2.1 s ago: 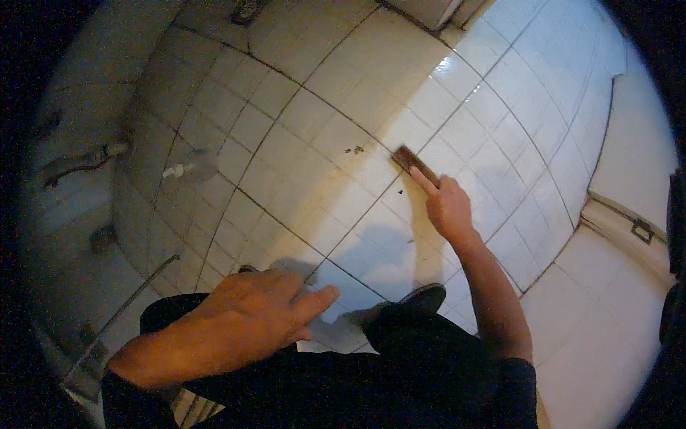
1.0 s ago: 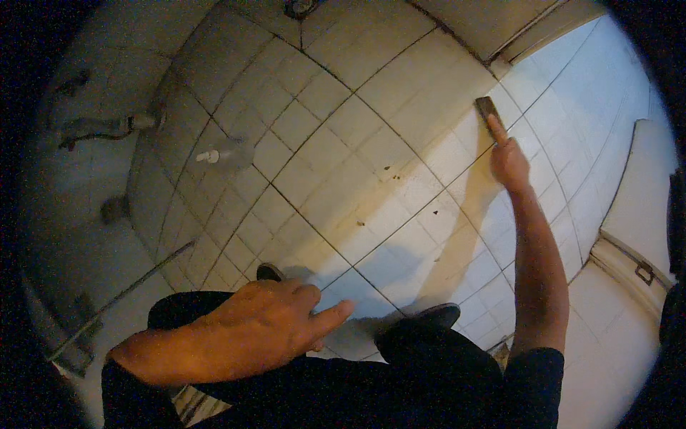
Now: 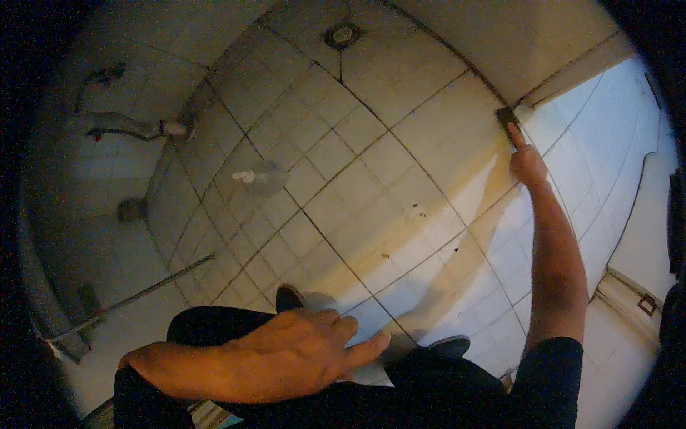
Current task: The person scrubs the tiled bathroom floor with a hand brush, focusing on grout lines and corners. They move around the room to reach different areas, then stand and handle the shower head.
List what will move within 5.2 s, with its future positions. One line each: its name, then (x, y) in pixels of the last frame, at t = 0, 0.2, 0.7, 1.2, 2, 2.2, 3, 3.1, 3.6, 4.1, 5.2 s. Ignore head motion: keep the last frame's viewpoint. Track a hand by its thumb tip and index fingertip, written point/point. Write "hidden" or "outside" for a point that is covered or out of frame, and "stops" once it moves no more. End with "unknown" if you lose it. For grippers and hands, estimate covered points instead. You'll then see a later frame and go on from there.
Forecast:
wooden scrub brush with green bristles: (512, 131) (521, 152) (456, 165) (525, 135) (545, 143) (490, 161) (497, 137) (478, 147) (482, 143) (461, 226) (482, 101)
left hand: (343, 369)/(382, 341) (344, 369)/(378, 343) (378, 379)/(409, 351) (380, 383)/(406, 349) (361, 381)/(386, 349) (358, 384)/(386, 353) (345, 380)/(375, 350) (348, 376)/(379, 346) (334, 365)/(365, 336) (319, 361)/(350, 338) (301, 357)/(336, 334)
right hand: (513, 156)/(509, 127) (524, 177)/(518, 144) (473, 192)/(470, 158) (514, 157)/(523, 137) (521, 161)/(529, 137) (503, 179)/(505, 152) (489, 166)/(489, 142) (494, 163)/(492, 139) (476, 176)/(478, 160) (472, 252)/(461, 224) (474, 133)/(477, 115)

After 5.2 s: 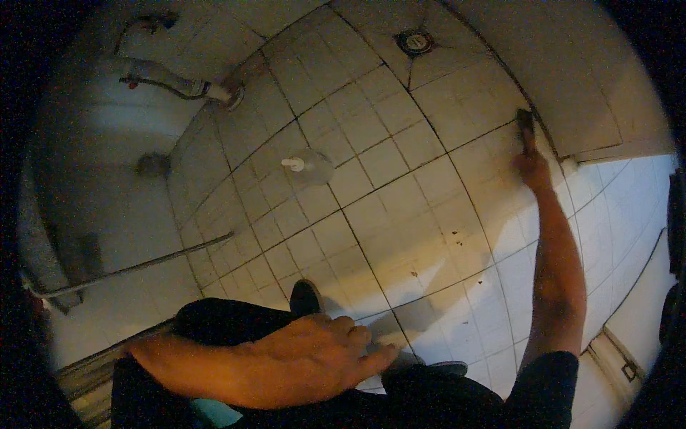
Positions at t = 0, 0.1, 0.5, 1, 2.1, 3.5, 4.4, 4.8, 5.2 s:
wooden scrub brush with green bristles: (527, 134) (501, 157) (469, 165) (510, 132) (483, 172) (514, 272) (514, 331) (530, 360) (528, 370)
left hand: (352, 369)/(389, 348) (368, 358)/(404, 336) (391, 357)/(422, 333) (385, 359)/(420, 333) (326, 391)/(348, 338) (417, 366)/(444, 331) (509, 334)/(505, 325) (516, 357)/(530, 354) (512, 364)/(527, 367)
right hand: (516, 164)/(520, 147) (509, 178)/(514, 166) (490, 185)/(491, 174) (510, 159)/(511, 132) (497, 206)/(499, 194) (498, 304)/(522, 273) (479, 389)/(488, 380) (460, 418)/(467, 413) (442, 426)/(449, 421)

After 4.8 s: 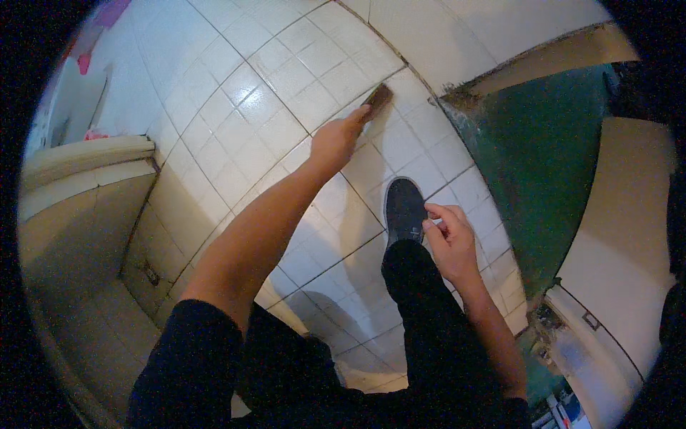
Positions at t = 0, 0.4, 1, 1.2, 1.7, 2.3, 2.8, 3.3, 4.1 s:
wooden scrub brush with green bristles: (369, 108) (393, 100) (411, 134) (402, 108) (425, 148) (411, 129) (393, 116) (391, 127) (400, 118)
left hand: (361, 135)/(360, 111) (381, 132)/(388, 102) (391, 154)/(407, 126) (385, 142)/(401, 111) (398, 169)/(417, 141) (388, 158)/(406, 129) (380, 150)/(397, 120) (373, 148)/(381, 120) (386, 134)/(397, 123)
right hand: (422, 225)/(424, 208) (437, 246)/(438, 232) (464, 247)/(464, 234) (461, 250)/(461, 237) (461, 254)/(461, 241) (456, 262)/(456, 250) (459, 256)/(458, 244) (455, 247)/(455, 234) (458, 247)/(459, 235)

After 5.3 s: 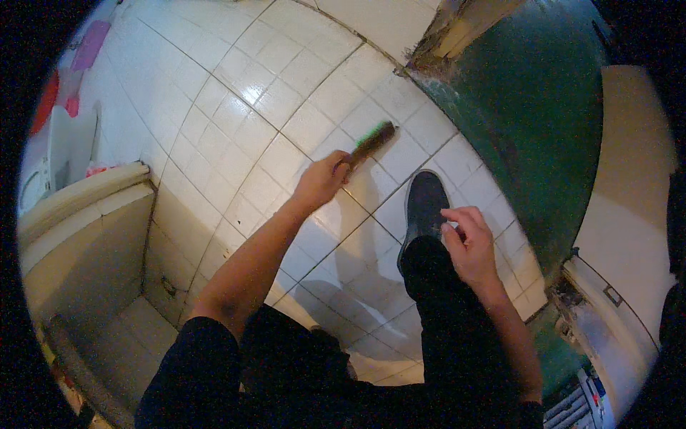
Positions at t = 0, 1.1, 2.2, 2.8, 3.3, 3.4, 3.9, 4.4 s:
wooden scrub brush with green bristles: (367, 147) (428, 141) (393, 112) (382, 96) (374, 130) (347, 148) (373, 157) (341, 105)
left hand: (348, 167)/(349, 153) (406, 160)/(422, 136) (375, 145)/(389, 120) (373, 136)/(387, 112) (353, 156)/(367, 130) (328, 174)/(343, 150) (351, 179)/(366, 153) (333, 139)/(344, 111)
right hand: (446, 228)/(446, 213) (452, 221)/(451, 207) (459, 222)/(457, 210) (461, 213)/(459, 200) (455, 224)/(454, 212) (458, 224)/(457, 212) (440, 223)/(441, 209) (431, 219)/(431, 205)

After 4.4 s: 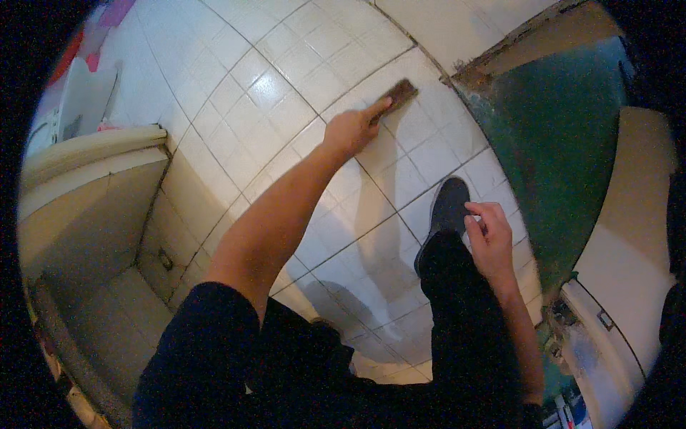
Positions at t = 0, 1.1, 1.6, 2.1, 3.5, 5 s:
wooden scrub brush with green bristles: (389, 103) (256, 194) (243, 221) (237, 233) (298, 156) (224, 188)
left hand: (376, 134)/(390, 109) (247, 213)/(257, 195) (248, 240)/(242, 222) (247, 251)/(233, 236) (241, 340)/(224, 323) outside
right hand: (469, 221)/(469, 209) (431, 200)/(430, 189) (438, 209)/(436, 198) (429, 207)/(428, 197) (313, 139)/(295, 145) (242, 181)/(221, 188)

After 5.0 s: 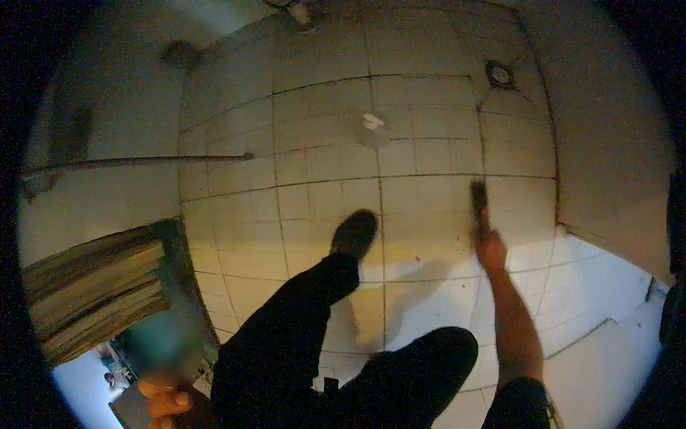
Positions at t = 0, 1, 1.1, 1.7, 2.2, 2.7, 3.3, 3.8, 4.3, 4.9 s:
wooden scrub brush with green bristles: (480, 209) (449, 305) (455, 256) (445, 327) (445, 319) (444, 311) (420, 271) (422, 247) (424, 217) (428, 198)
left hand: (177, 407)/(137, 375) (149, 414)/(106, 381) (146, 417)/(101, 383) (138, 428)/(83, 386) outside/(109, 416) outside outside/(127, 400) (178, 416)/(156, 387) outside/(212, 419) outside/(191, 389)
right hand: (473, 234)/(484, 210) (448, 317)/(456, 297) (456, 285)/(464, 263) (437, 342)/(455, 330) (426, 362)/(439, 347) (455, 325)/(458, 309) (438, 281)/(433, 263) (445, 255)/(438, 236) (435, 242)/(438, 216) (434, 227)/(435, 211)

